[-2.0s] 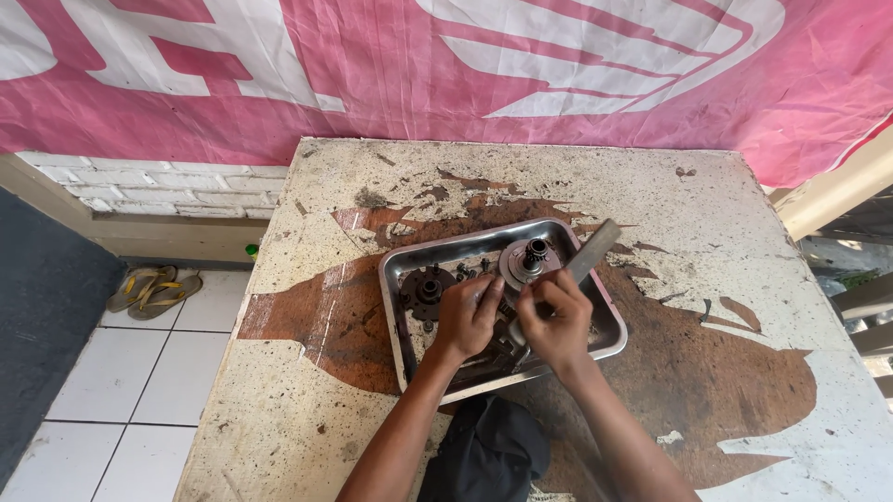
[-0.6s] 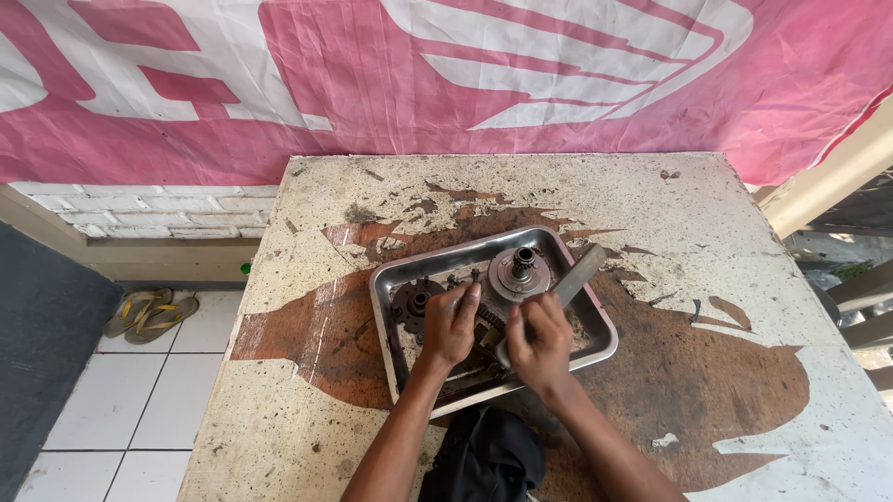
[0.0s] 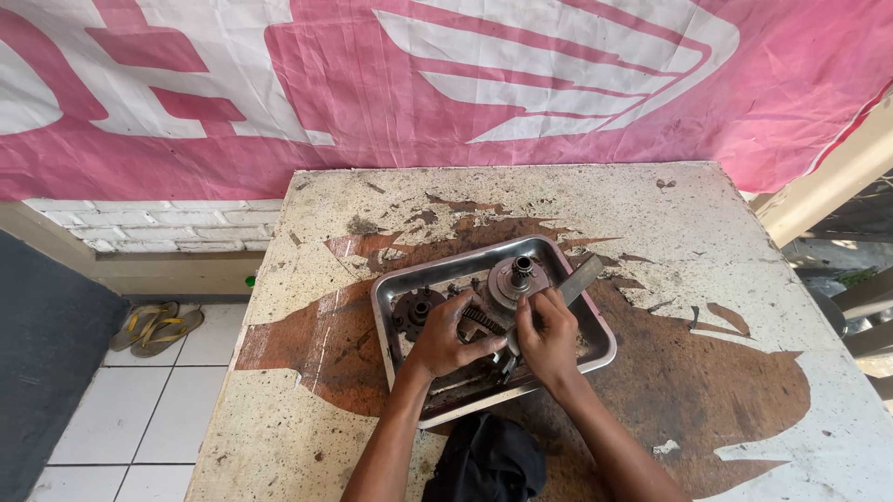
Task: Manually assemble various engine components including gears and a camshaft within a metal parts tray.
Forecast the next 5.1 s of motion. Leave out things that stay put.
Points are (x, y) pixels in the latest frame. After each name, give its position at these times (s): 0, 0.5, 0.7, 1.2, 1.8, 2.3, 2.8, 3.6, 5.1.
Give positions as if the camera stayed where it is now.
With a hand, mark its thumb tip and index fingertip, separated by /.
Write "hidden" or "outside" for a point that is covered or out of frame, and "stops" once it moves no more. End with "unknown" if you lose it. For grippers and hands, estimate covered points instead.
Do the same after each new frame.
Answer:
flat metal file: (554, 305) (553, 307) (553, 308) (550, 306) (538, 306) (527, 313) (528, 318) (546, 301) (535, 290)
left hand: (508, 334)/(493, 307) (494, 328)/(490, 314) (498, 347)/(495, 310) (483, 358)/(494, 315) (476, 337)/(488, 302) (481, 333)/(488, 317) (476, 336)/(482, 317) (480, 338)/(492, 315) (485, 339)/(495, 314)
right hand: (522, 299)/(525, 324) (526, 296)/(526, 325) (525, 296)/(526, 326) (522, 294)/(525, 325) (500, 311)/(507, 336) (484, 340)/(488, 352) (474, 349)/(488, 364) (511, 315)/(520, 334) (504, 302)/(514, 318)

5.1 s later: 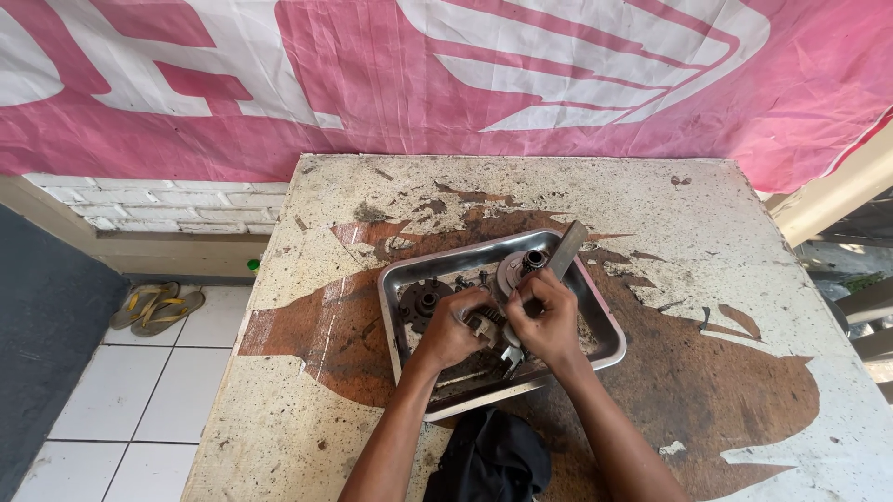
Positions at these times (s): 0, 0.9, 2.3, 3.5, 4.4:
flat metal file: (546, 282) (554, 280) (561, 283) (546, 296) (579, 283)
right hand: (514, 293)/(523, 309) (513, 298)/(524, 311) (527, 284)/(528, 303) (498, 319)/(508, 329) (532, 296)/(543, 308)

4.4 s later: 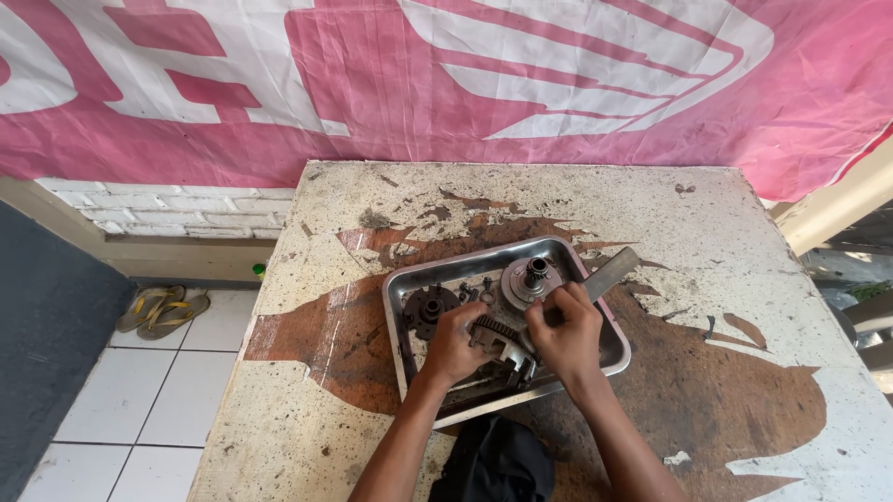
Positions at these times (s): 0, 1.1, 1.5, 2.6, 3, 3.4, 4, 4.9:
flat metal file: (582, 294) (574, 300) (574, 297) (571, 303) (560, 300) (532, 311) (552, 302) (543, 317)
clutch basket with toothed ring gear: (501, 344) (494, 342) (499, 346) (501, 347) (495, 348) (477, 341) (486, 344) (481, 339)
left hand: (509, 340)/(500, 315) (496, 337)/(501, 318) (508, 352)/(501, 324) (489, 336)/(500, 313) (491, 337)/(505, 318) (489, 337)/(502, 319) (488, 336)/(502, 316) (470, 336)/(491, 317)
right hand: (535, 306)/(546, 319) (526, 312)/(537, 326) (535, 310)/(538, 322) (538, 312)/(543, 326) (520, 318)/(529, 328) (488, 341)/(500, 353) (509, 326)/(520, 336) (499, 349)/(504, 361)

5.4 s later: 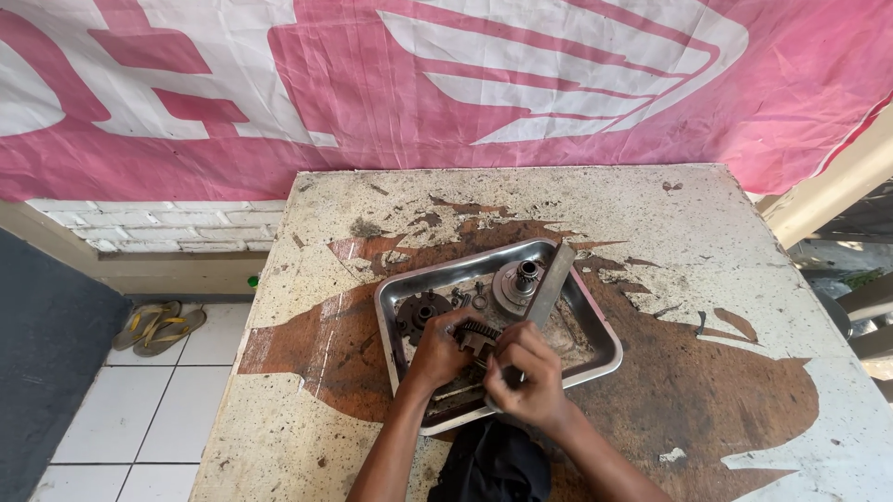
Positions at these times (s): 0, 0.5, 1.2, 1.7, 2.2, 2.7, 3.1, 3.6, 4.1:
flat metal file: (533, 321) (554, 311) (557, 309) (565, 302) (558, 301) (539, 315) (558, 300) stops
right hand: (488, 356)/(495, 371) (511, 332)/(520, 347) (514, 328)/(521, 343) (518, 319)/(528, 336) (524, 312)/(533, 332) (495, 344)/(504, 360) (519, 314)/(529, 331) (523, 314)/(529, 331) (515, 322)/(524, 341)

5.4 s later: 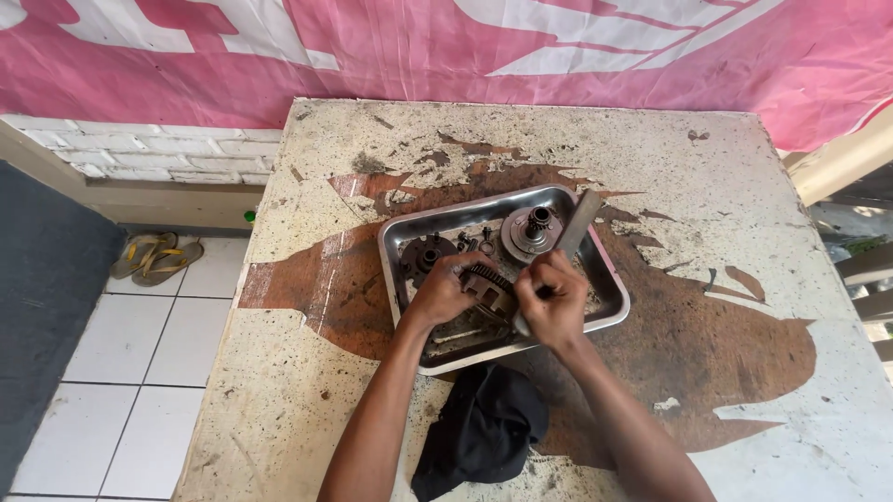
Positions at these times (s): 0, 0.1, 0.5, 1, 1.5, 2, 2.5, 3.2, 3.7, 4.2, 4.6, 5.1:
flat metal file: (558, 259) (574, 253) (556, 262) (572, 256) (572, 253) (568, 251) (573, 252) (563, 252) (566, 253) (573, 251) (538, 269) (554, 267)
left hand: (483, 289)/(497, 267) (493, 293)/(503, 269) (491, 288)/(503, 269) (489, 287)/(503, 270) (490, 292)/(506, 266) (490, 292)/(504, 268) (489, 290)/(504, 273) (491, 301)/(509, 276) (491, 299)/(509, 279) (487, 300)/(506, 278) (504, 310)/(508, 286) (512, 321)/(505, 281)
right hand: (522, 273)/(529, 299) (544, 259)/(552, 286) (511, 276)/(521, 304) (537, 260)/(546, 293) (542, 252)/(549, 288) (537, 253)/(545, 284) (536, 258)/(545, 291) (524, 256)/(533, 282) (531, 261)/(538, 284) (536, 259)/(544, 282) (492, 287)/(505, 314) (512, 277)/(520, 303)

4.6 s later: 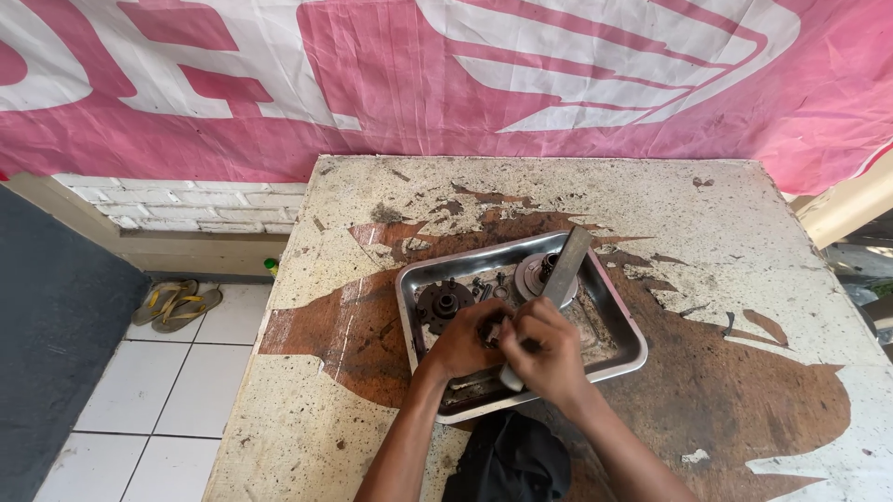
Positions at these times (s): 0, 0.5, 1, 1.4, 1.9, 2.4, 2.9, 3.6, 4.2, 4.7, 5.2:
flat metal file: (548, 304) (564, 302) (585, 295) (567, 295) (554, 300) (546, 307) (581, 287) (567, 290) (571, 288) (545, 305) (556, 307)
left hand: (514, 346)/(518, 321) (524, 357)/(515, 317) (526, 357)/(516, 318) (504, 336)/(513, 316) (503, 332)/(514, 316) stops
right hand: (503, 322)/(516, 348) (523, 313)/(531, 338) (548, 294)/(557, 322) (524, 305)/(531, 328) (510, 317)/(521, 340) (498, 328)/(509, 349) (539, 293)/(548, 315) (526, 296)/(533, 316) (538, 288)/(543, 310) (496, 327)/(511, 348) (514, 322)/(524, 346)

